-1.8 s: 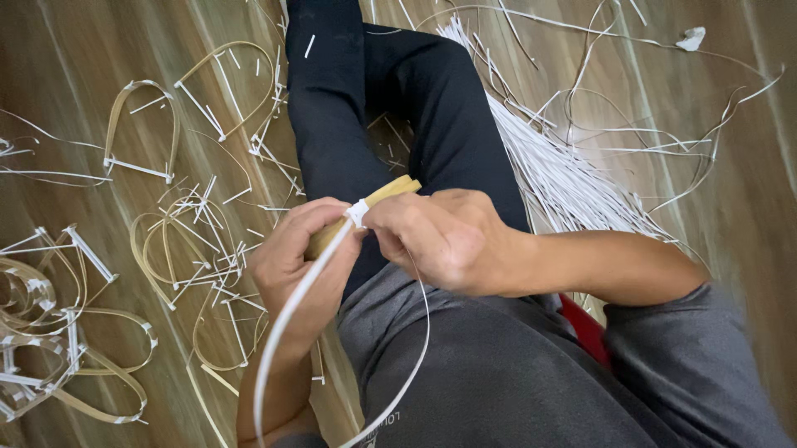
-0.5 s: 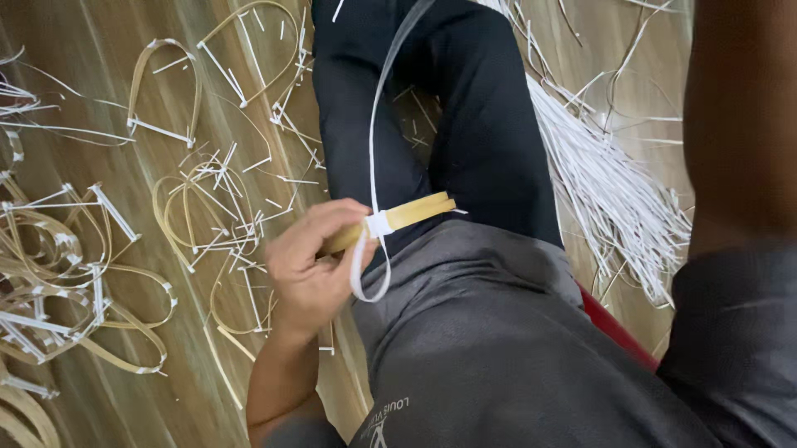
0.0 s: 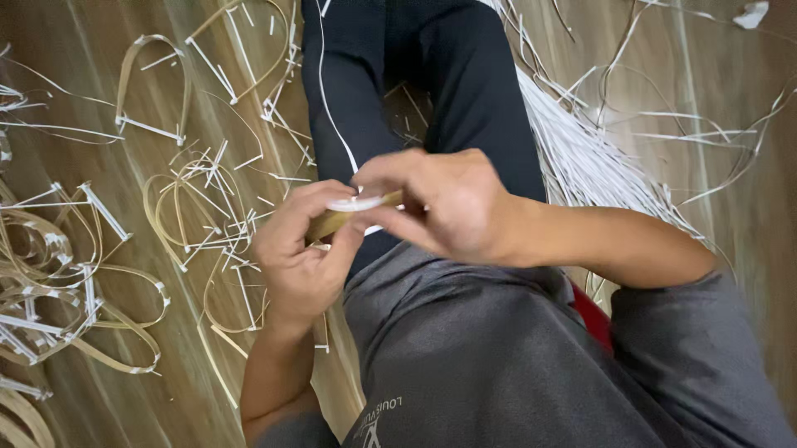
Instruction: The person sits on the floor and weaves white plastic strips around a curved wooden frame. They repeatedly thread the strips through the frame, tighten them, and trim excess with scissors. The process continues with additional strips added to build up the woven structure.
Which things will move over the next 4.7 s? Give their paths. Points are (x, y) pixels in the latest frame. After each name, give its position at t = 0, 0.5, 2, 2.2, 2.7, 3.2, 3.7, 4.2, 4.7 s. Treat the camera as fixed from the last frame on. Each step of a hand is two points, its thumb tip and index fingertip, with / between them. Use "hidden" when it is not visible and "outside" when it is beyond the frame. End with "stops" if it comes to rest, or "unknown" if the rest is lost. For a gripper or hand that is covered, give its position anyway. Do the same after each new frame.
curved wooden frame with white crossbars: (356, 212) (360, 217) (379, 231) (381, 233) (394, 221) (399, 220) (371, 216) (387, 195) (402, 209)
long white plastic strip: (334, 131) (341, 168) (364, 191) (368, 194) (372, 209) (368, 117) (429, 119) (481, 307) (479, 308)
left hand: (359, 216)/(347, 195) (360, 221)/(348, 200) (376, 231)/(367, 216) (377, 230)/(370, 215) (373, 230)/(368, 222) (375, 233)/(376, 226) (364, 225)/(354, 211) (352, 204)/(358, 186) (409, 218)/(389, 192)
right hand: (384, 210)/(387, 170) (391, 210)/(385, 213) (397, 244)/(382, 210) (400, 242)/(386, 218) (388, 196)/(372, 141) outside (402, 226)/(391, 161) (412, 255)/(410, 243) (416, 247)/(401, 232)

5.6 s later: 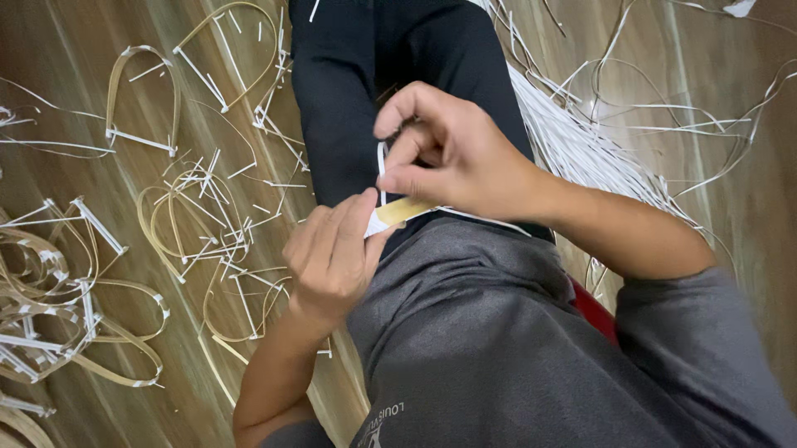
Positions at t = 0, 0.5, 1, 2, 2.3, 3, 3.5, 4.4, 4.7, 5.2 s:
curved wooden frame with white crossbars: (392, 214) (398, 211) (386, 207) (341, 182) (338, 183) (338, 194) (323, 224) (324, 235) (315, 237) (320, 231)
long white plastic strip: (430, 209) (337, 170) (269, 196) (333, 182) (151, 379) (269, 361) (253, 358) (247, 368) (256, 368) (276, 373)
left hand: (395, 217)/(366, 190) (394, 227)/(378, 209) (378, 224)/(373, 225) (112, 354)/(88, 372) (292, 246)/(281, 246) (319, 222)/(313, 225) (308, 246)/(310, 235) (301, 256)/(299, 260) (297, 262)/(296, 259) (305, 273)/(302, 265)
right hand: (383, 185)/(378, 137) (381, 253)/(391, 253) (393, 220)/(394, 164) (362, 180)/(362, 151) (352, 186)/(352, 154) (346, 202)/(341, 166) (330, 233)/(323, 196) (328, 252)/(317, 221) (317, 251)/(313, 228) (327, 248)/(316, 218)

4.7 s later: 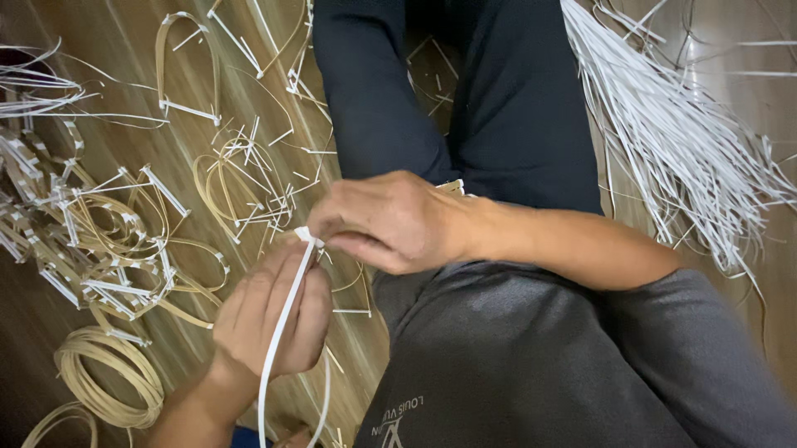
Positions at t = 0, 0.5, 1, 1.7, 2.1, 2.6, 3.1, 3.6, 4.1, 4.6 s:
long white plastic strip: (267, 367) (285, 375) (278, 369) (279, 374) (274, 375) (258, 373) (280, 371) (304, 373) (294, 379) (332, 378)
left hand: (306, 261)/(305, 259) (312, 275)/(310, 267) (310, 273)/(309, 271) (313, 269)/(316, 271) (315, 263)/(317, 262) (311, 264)/(308, 269) (310, 272)/(307, 274) (307, 279)/(300, 267) (307, 285)/(312, 281) (310, 285)/(310, 285)
right hand: (327, 249)/(319, 230) (335, 248)/(321, 220) (340, 229)/(328, 206) (338, 245)/(332, 215) (332, 248)/(322, 220) (337, 251)/(324, 223) (332, 253)/(323, 232) (328, 259)/(322, 239) (331, 269)/(329, 253) (332, 263)/(328, 248)

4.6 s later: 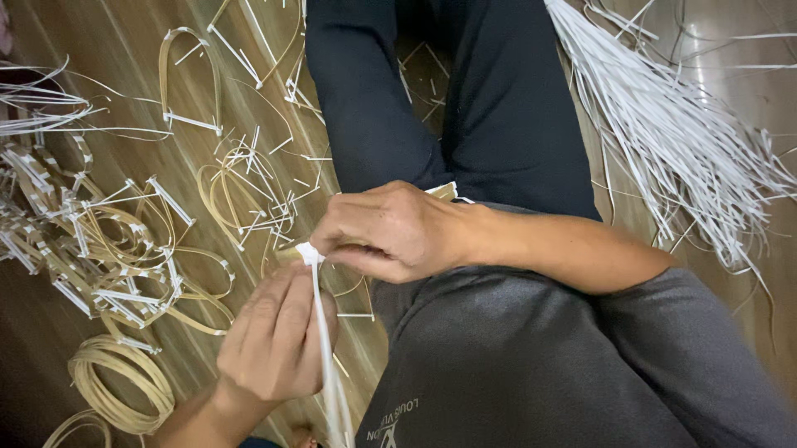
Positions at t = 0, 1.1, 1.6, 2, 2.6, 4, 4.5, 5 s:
curved wooden frame with white crossbars: (319, 250) (311, 240) (303, 230) (317, 223) (328, 236) (359, 183) (260, 206) (295, 266)
long white plastic strip: (330, 373) (288, 230) (178, 165) (211, 176) (262, 362) (345, 352) (335, 194) (440, 339)
left hand: (308, 285)/(307, 284) outside/(9, 78) (112, 88)/(117, 102) (305, 196)/(311, 199) (332, 260)/(314, 256) (302, 212)/(290, 189) (209, 175)/(216, 166) (395, 204)/(406, 190)
right hand: (328, 262)/(323, 248) (352, 242)/(357, 238) (346, 231)/(346, 228) (363, 222)/(356, 228) (334, 223)/(306, 203) (331, 224)/(330, 228) (457, 170)/(444, 148) (398, 212)/(380, 198)

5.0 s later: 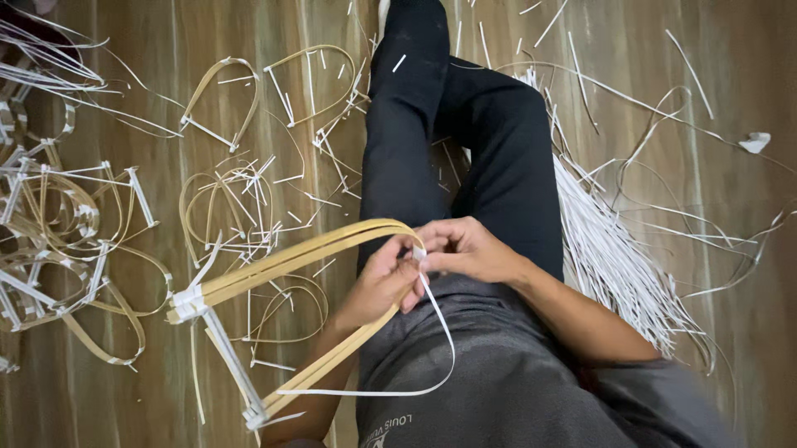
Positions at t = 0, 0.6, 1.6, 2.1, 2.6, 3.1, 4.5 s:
curved wooden frame with white crossbars: (311, 286) (337, 323) (346, 347) (343, 342) (344, 341) stops
long white plastic strip: (430, 386) (419, 422) (372, 405) (382, 365) (411, 345) (439, 345) (421, 336)
left hand: (417, 256)/(426, 248) (432, 338)/(436, 330) (446, 352)/(446, 346) (329, 369)/(324, 362) (454, 360)/(453, 344) (453, 356)/(448, 343) (457, 332)/(457, 319)
right hand: (421, 262)/(406, 248) (462, 322)/(446, 306) (466, 330)/(449, 316) stops

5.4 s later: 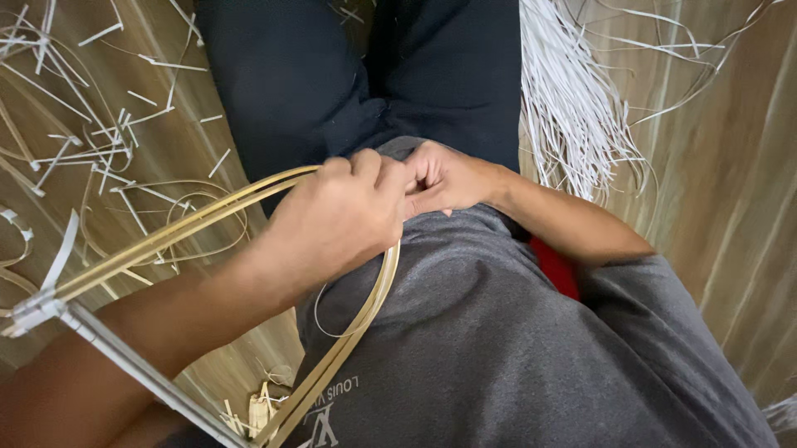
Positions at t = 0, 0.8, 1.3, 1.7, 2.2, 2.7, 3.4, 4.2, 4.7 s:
curved wooden frame with white crossbars: (255, 243) (273, 263) (287, 264) (271, 250) (325, 259) (309, 257) (303, 262) (178, 191) (35, 293)
long white plastic strip: (318, 311) (254, 131) (309, 253) (276, 147) (271, 180) (258, 121) (219, 106) hidden hidden
left hand: (378, 198)/(365, 181) (162, 166)/(165, 175) (375, 193)/(368, 186) (261, 146)/(244, 149) (341, 166)/(330, 161) (262, 141)/(281, 171) (214, 158)/(215, 163) (258, 163)/(282, 172) outside
right hand: (398, 213)/(392, 211) (401, 223)/(374, 209) (404, 219)/(378, 205) (381, 216)/(360, 207) (362, 211)/(345, 194) (360, 201)/(351, 204) (354, 204)/(346, 212) (352, 133)/(325, 84) (481, 126)/(480, 126)

